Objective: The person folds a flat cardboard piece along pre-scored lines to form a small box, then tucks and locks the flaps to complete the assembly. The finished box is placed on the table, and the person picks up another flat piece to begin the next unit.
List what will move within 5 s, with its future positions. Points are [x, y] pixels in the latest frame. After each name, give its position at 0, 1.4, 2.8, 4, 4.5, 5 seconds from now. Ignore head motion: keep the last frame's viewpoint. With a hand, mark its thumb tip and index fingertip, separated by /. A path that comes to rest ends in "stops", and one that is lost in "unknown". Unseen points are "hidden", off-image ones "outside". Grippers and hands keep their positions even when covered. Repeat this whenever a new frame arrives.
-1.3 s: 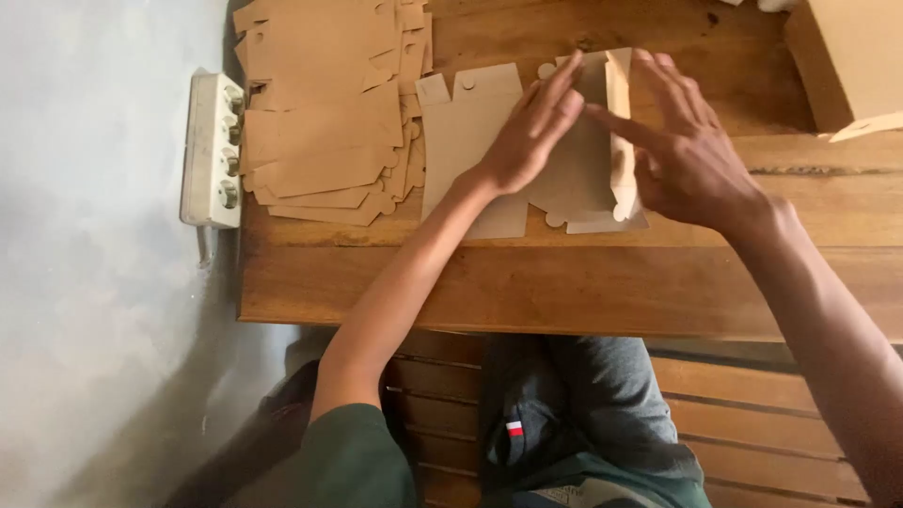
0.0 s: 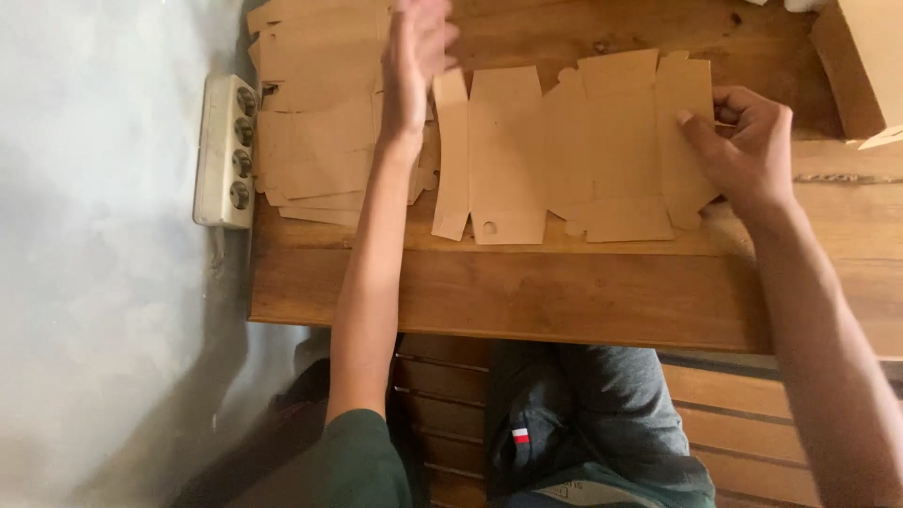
left hand: [401, 9]/outside [637, 174]/[630, 104] stops
right hand: [685, 113]/[682, 106] [646, 159]/[669, 96] [645, 123]/[662, 65] [655, 199]/[679, 138] [639, 118]/[672, 50] [651, 100]/[666, 53]

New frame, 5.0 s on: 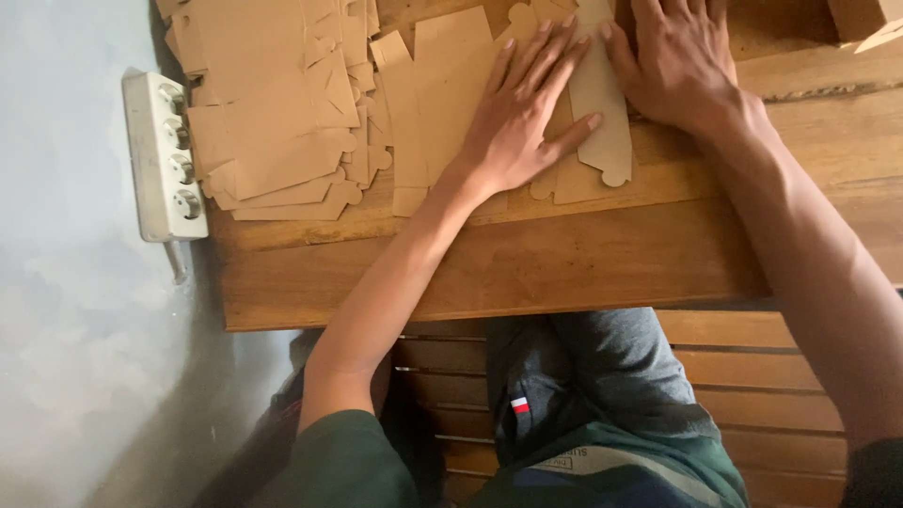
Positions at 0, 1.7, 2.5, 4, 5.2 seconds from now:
flat die-cut cardboard box blank: [505, 107] [506, 105] [513, 106] [504, 67] [506, 84]
left hand: [601, 119]/[586, 37] [600, 121]/[586, 37] [546, 93]/outside outside [597, 115]/[573, 84]

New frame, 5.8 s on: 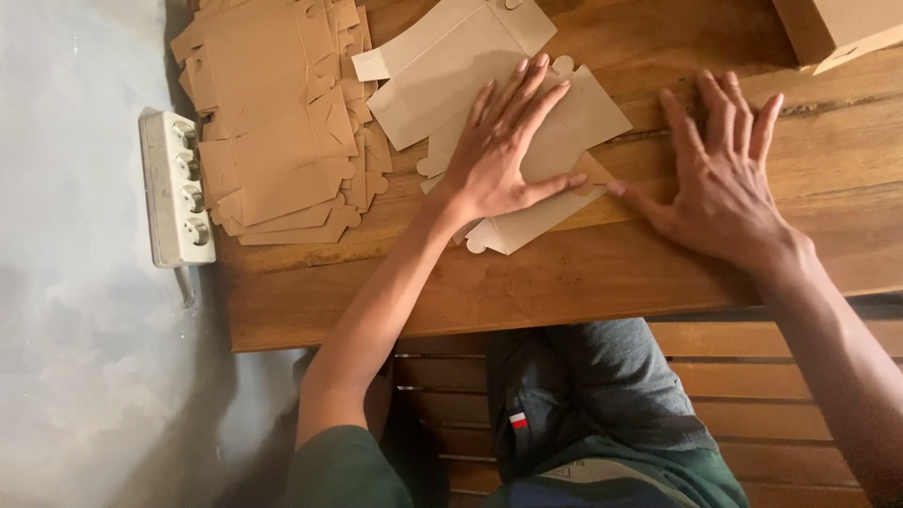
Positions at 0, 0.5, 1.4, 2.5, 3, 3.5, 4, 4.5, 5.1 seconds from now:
left hand: [582, 180]/[564, 76] [584, 183]/[553, 72] [585, 183]/[550, 68] [582, 187]/[549, 69] [580, 184]/[550, 70] [579, 180]/[551, 69] [581, 180]/[549, 67] [581, 179]/[547, 68] [503, 217]/[519, 99]
right hand: [610, 186]/[664, 84] [580, 165]/[640, 41] [590, 168]/[620, 68] [546, 129]/[593, 21] [602, 173]/[636, 75] [647, 213]/[693, 113] [617, 183]/[650, 72] [595, 165]/[641, 53] [600, 173]/[636, 65]

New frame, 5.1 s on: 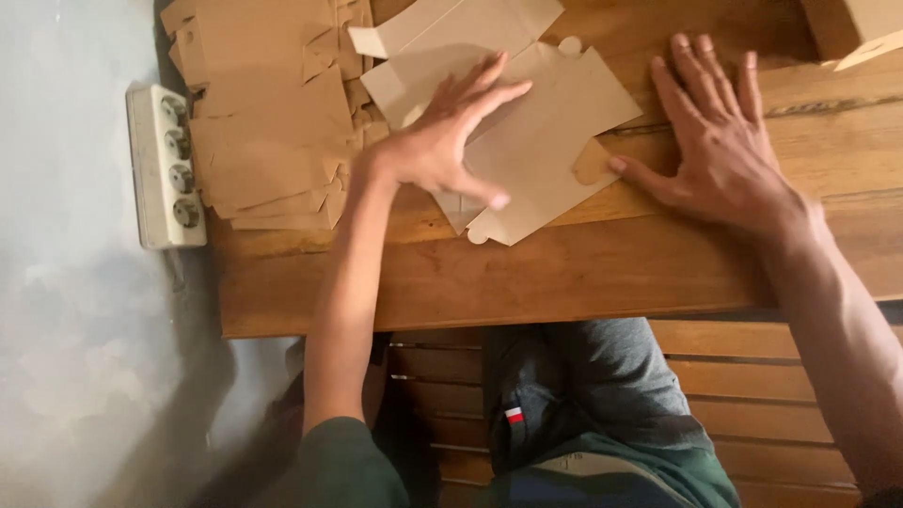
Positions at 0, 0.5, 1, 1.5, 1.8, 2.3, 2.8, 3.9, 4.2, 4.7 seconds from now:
left hand: [507, 207]/[530, 83] [470, 235]/[499, 89] [481, 225]/[497, 80] [504, 213]/[474, 112] [497, 198]/[461, 130] [521, 232]/[468, 131] [496, 197]/[470, 133] [496, 196]/[470, 132] [516, 224]/[467, 132] [511, 216]/[469, 133]
right hand: [612, 164]/[656, 50] [508, 205]/[493, 96] [493, 211]/[489, 97] [506, 213]/[492, 112] stops

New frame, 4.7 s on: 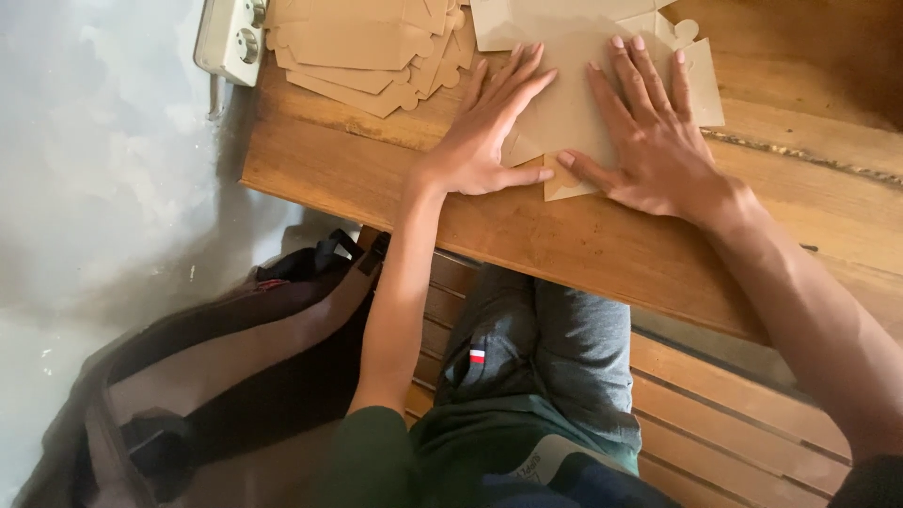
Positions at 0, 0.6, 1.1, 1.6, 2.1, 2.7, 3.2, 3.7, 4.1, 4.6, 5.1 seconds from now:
flat die-cut cardboard box blank: [588, 52] [587, 49] [605, 43] [608, 44] [605, 42] [610, 42] [598, 46] [602, 38] [594, 37] [593, 48] [589, 44]
left hand: [557, 171]/[555, 71] [556, 167]/[559, 72] [545, 174]/[542, 172] [552, 138]/[531, 137] [573, 127]/[536, 135] [557, 122]/[547, 114] [572, 124]/[560, 119] [589, 137]/[632, 94] [593, 145]/[656, 88] [599, 156]/[653, 101] [607, 170]/[653, 97]
right hand: [562, 158]/[587, 61] [580, 147]/[586, 81] [700, 143]/[679, 149] [704, 104]/[717, 92] [639, 124]/[678, 110] [677, 104]/[671, 97] [644, 111]/[659, 115] [640, 109]/[651, 131] [650, 114]/[670, 143] [705, 134]/[768, 103] [669, 90]/[754, 40]

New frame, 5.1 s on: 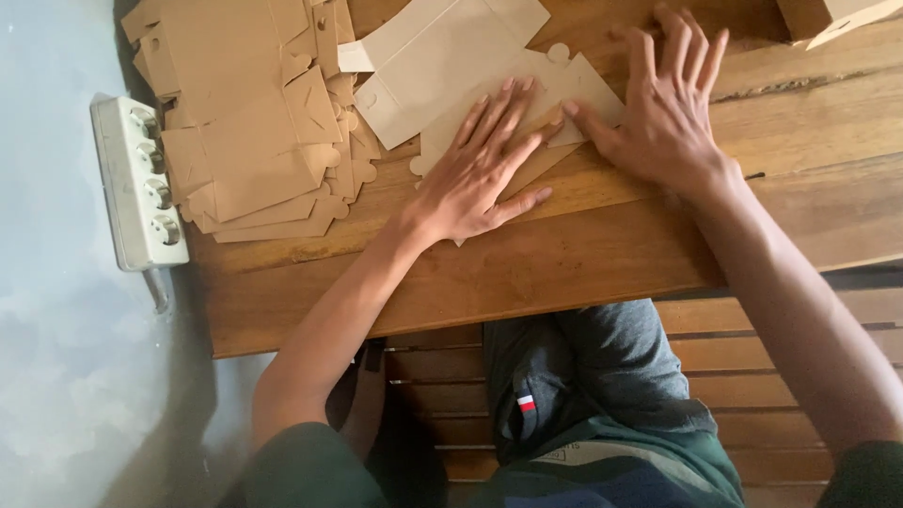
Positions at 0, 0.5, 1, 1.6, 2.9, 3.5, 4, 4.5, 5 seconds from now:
left hand: [551, 192]/[559, 115] [554, 197]/[559, 115] [553, 199]/[560, 116] [555, 201]/[560, 117] [556, 204]/[545, 123] [558, 202]/[545, 110] [557, 201]/[542, 137] [556, 204]/[543, 126] [556, 203]/[541, 124]
right hand: [568, 103]/[618, 32] [560, 101]/[612, 27] [576, 131]/[627, 59] [555, 89]/[608, 15] [566, 116]/[621, 44] [560, 102]/[621, 27] [588, 142]/[649, 71] [562, 100]/[641, 23] [545, 71]/outside

